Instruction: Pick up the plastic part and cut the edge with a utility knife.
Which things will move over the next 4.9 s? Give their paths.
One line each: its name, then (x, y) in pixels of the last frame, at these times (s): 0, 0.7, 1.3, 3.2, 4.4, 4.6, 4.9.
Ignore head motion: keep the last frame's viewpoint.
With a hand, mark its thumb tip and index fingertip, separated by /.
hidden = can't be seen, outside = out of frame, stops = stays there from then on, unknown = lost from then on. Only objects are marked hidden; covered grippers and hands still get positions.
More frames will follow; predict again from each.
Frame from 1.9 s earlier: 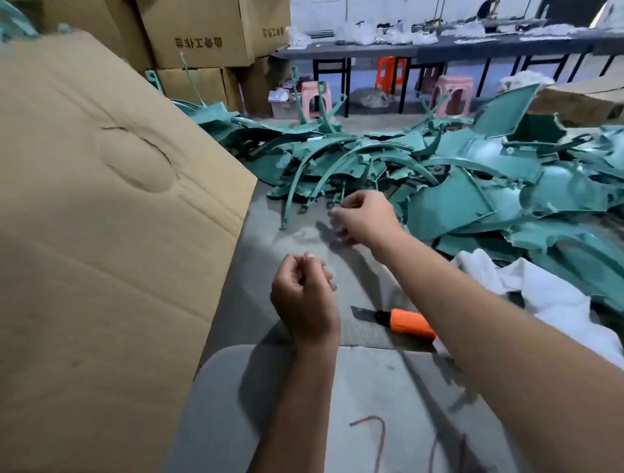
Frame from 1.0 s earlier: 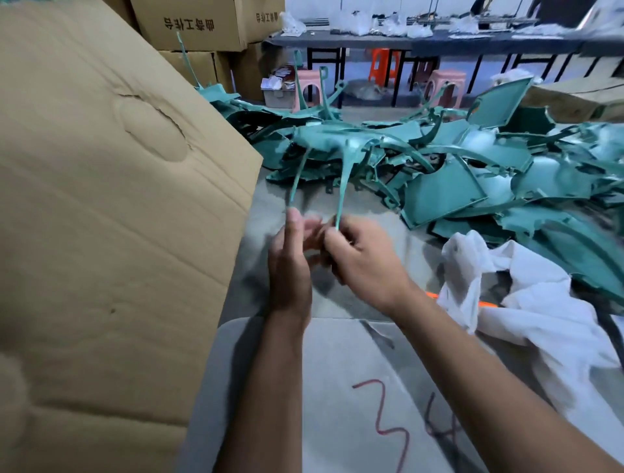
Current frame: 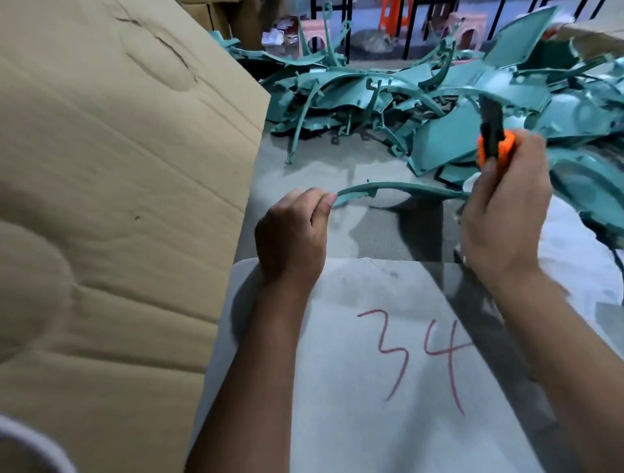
teal curved plastic part: (409, 189) (378, 170) (381, 213) (358, 215) (313, 217) (309, 213) (305, 213)
orange utility knife: (494, 144) (444, 224) (442, 224) (420, 201) (481, 184) (428, 193) (436, 188)
left hand: (325, 190)/(321, 204) (324, 176)/(286, 157) (372, 212)/(374, 201) (349, 200)/(360, 220) (337, 213)/(336, 235) stops
right hand: (497, 161)/(490, 151) (445, 230)/(447, 222) (403, 212)/(421, 212) (416, 197)/(429, 222) (482, 183)/(485, 195) (427, 193)/(431, 209) (434, 190)/(438, 207)

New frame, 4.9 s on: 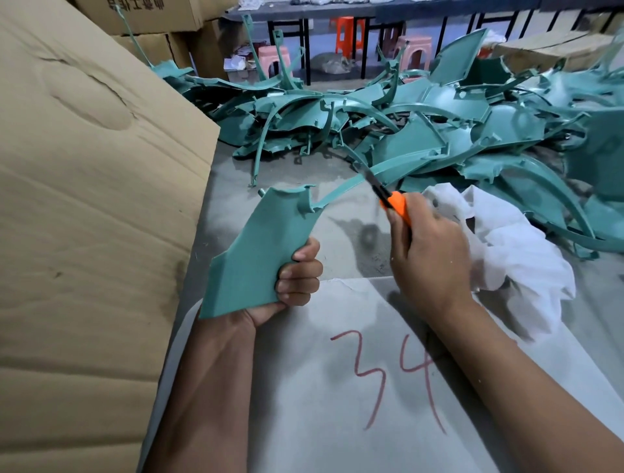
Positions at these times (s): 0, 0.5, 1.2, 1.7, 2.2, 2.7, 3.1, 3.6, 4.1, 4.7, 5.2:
teal curved plastic part: (268, 239) (266, 238) (264, 241) (290, 241) (315, 239) (315, 243) (318, 241) (318, 239) (314, 236) (297, 237) (294, 239)
orange utility knife: (395, 203) (447, 191) (440, 192) (390, 209) (364, 233) (374, 228) (379, 227) (381, 229) (374, 237) (368, 233) (366, 258)
left hand: (298, 234)/(301, 258) (286, 234)/(290, 259) (290, 235)/(291, 260) (301, 236)/(312, 256) (294, 202)/(312, 240) (282, 198)/(290, 236) (283, 201)/(297, 241) (276, 201)/(296, 240) (269, 204)/(291, 235) (242, 195)/(257, 235) (247, 198)/(259, 234)
right hand: (393, 206)/(398, 221) (449, 194)/(448, 203) (444, 196)/(446, 210) (389, 211)/(394, 226) (363, 231)/(364, 257) (376, 224)/(372, 251) (382, 222)/(382, 246) (381, 224)/(383, 248) (368, 235)/(379, 255) (367, 234)/(370, 243) (353, 255)/(380, 274)

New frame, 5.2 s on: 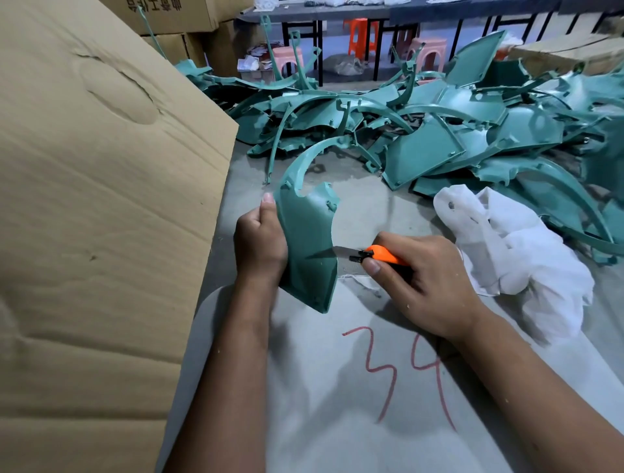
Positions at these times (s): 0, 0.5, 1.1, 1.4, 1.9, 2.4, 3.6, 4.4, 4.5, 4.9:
teal curved plastic part: (308, 236) (315, 239) (314, 239) (314, 239) (310, 231) (302, 222) (344, 170) (328, 181) (329, 180) (337, 185)
orange utility knife: (380, 256) (378, 252) (404, 235) (400, 229) (413, 225) (387, 242) (422, 223) (437, 211) (451, 208) (445, 208)
left hand: (264, 194)/(274, 229) (285, 198)/(295, 225) (286, 197)/(295, 226) (291, 202)/(296, 231) (278, 199)/(292, 228) (263, 204)/(287, 221) (328, 194)/(318, 179) (311, 195)/(305, 176) (309, 193)/(303, 173) (313, 197)/(315, 177)
right hand: (368, 252)/(394, 271) (370, 245)/(396, 266) (387, 231)/(404, 255) (390, 221)/(410, 249) (400, 220)/(420, 248) (374, 237)/(396, 258) (413, 219)/(421, 240) (432, 209)/(441, 228) (448, 204)/(458, 227) (437, 204)/(446, 223)

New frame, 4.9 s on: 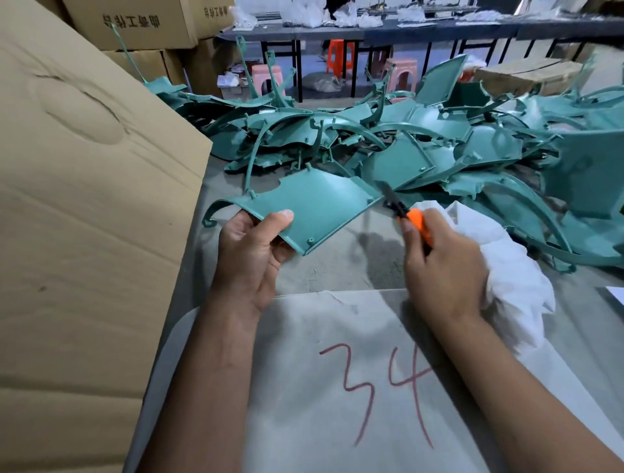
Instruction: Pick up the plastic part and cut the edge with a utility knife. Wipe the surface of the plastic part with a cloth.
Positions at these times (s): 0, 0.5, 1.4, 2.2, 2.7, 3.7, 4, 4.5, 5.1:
teal curved plastic part: (310, 202) (322, 233) (337, 205) (290, 221) (304, 229) (270, 224) (294, 226) (315, 258) (313, 247)
orange utility knife: (415, 222) (431, 216) (398, 218) (408, 216) (336, 240) (390, 266) stops
white cloth: (507, 268) (507, 268) (507, 268) (507, 268) (507, 268) (527, 278) (476, 242) (305, 164) (318, 200)
left hand: (287, 214)/(289, 194) (295, 212)/(301, 202) (311, 220)/(320, 208) (269, 219)/(268, 215) (297, 227)/(300, 229) (233, 241)/(226, 233) (257, 232)/(266, 226) (312, 232)/(303, 214) (316, 232)/(310, 213)
right hand: (408, 219)/(417, 237) (413, 212)/(416, 231) (403, 220)/(400, 238) (411, 217)/(410, 233) (342, 249)/(339, 241) (412, 224)/(431, 218) (491, 240)/(474, 213) (339, 194)/(323, 168) (344, 217)/(359, 226)

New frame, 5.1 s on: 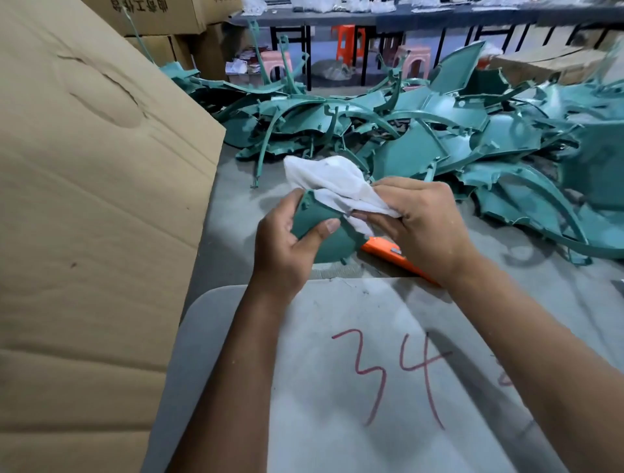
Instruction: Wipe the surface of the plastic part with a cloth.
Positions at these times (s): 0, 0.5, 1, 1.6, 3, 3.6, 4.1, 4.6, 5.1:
teal curved plastic part: (327, 234) (334, 223) (404, 202) (333, 222) (358, 237) (353, 211) (313, 235) (304, 232) (303, 230)
white cloth: (336, 185) (460, 154) (289, 186) (443, 167) (415, 243) (421, 221) (307, 168) (422, 199) (356, 184)
left hand: (330, 220)/(324, 200) (327, 216)/(318, 208) (295, 215)/(290, 200) (323, 216)/(315, 206) (259, 207)/(267, 217) (312, 207)/(320, 198) (272, 200)/(284, 208) (263, 209)/(266, 228) (253, 208)/(259, 227)
right hand: (358, 204)/(373, 214) (487, 161)/(496, 178) (288, 191)/(289, 204) (471, 161)/(465, 156) (401, 223)/(388, 228) (426, 206)/(416, 206) (327, 191)/(317, 176) (462, 189)/(464, 205) (398, 224)/(368, 191)

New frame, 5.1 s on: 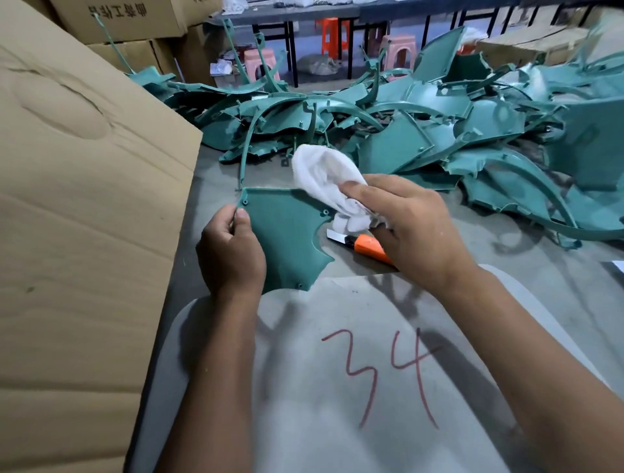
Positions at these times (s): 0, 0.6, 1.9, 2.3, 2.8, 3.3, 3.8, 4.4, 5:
teal curved plastic part: (288, 232) (300, 218) (275, 199) (265, 182) (262, 175) (301, 222) (299, 203) (353, 182) (373, 162)
white cloth: (331, 183) (357, 188) (315, 214) (301, 218) (290, 226) (372, 234) (383, 218) (382, 237) (419, 223)
left hand: (234, 213)/(243, 232) (243, 216)/(258, 238) (238, 222)/(258, 229) (225, 228)/(237, 221) (248, 220)/(263, 220) (258, 190)/(282, 198) (238, 198)/(264, 205) (322, 207)/(309, 184) (351, 202)/(342, 177)
right hand: (383, 219)/(349, 188) (380, 164)/(349, 178) (314, 186)/(319, 207) (291, 207)/(297, 226) (287, 208)/(302, 236) (349, 214)/(357, 222) (383, 204)/(369, 224) (397, 200)/(381, 232) (453, 201)/(424, 212)

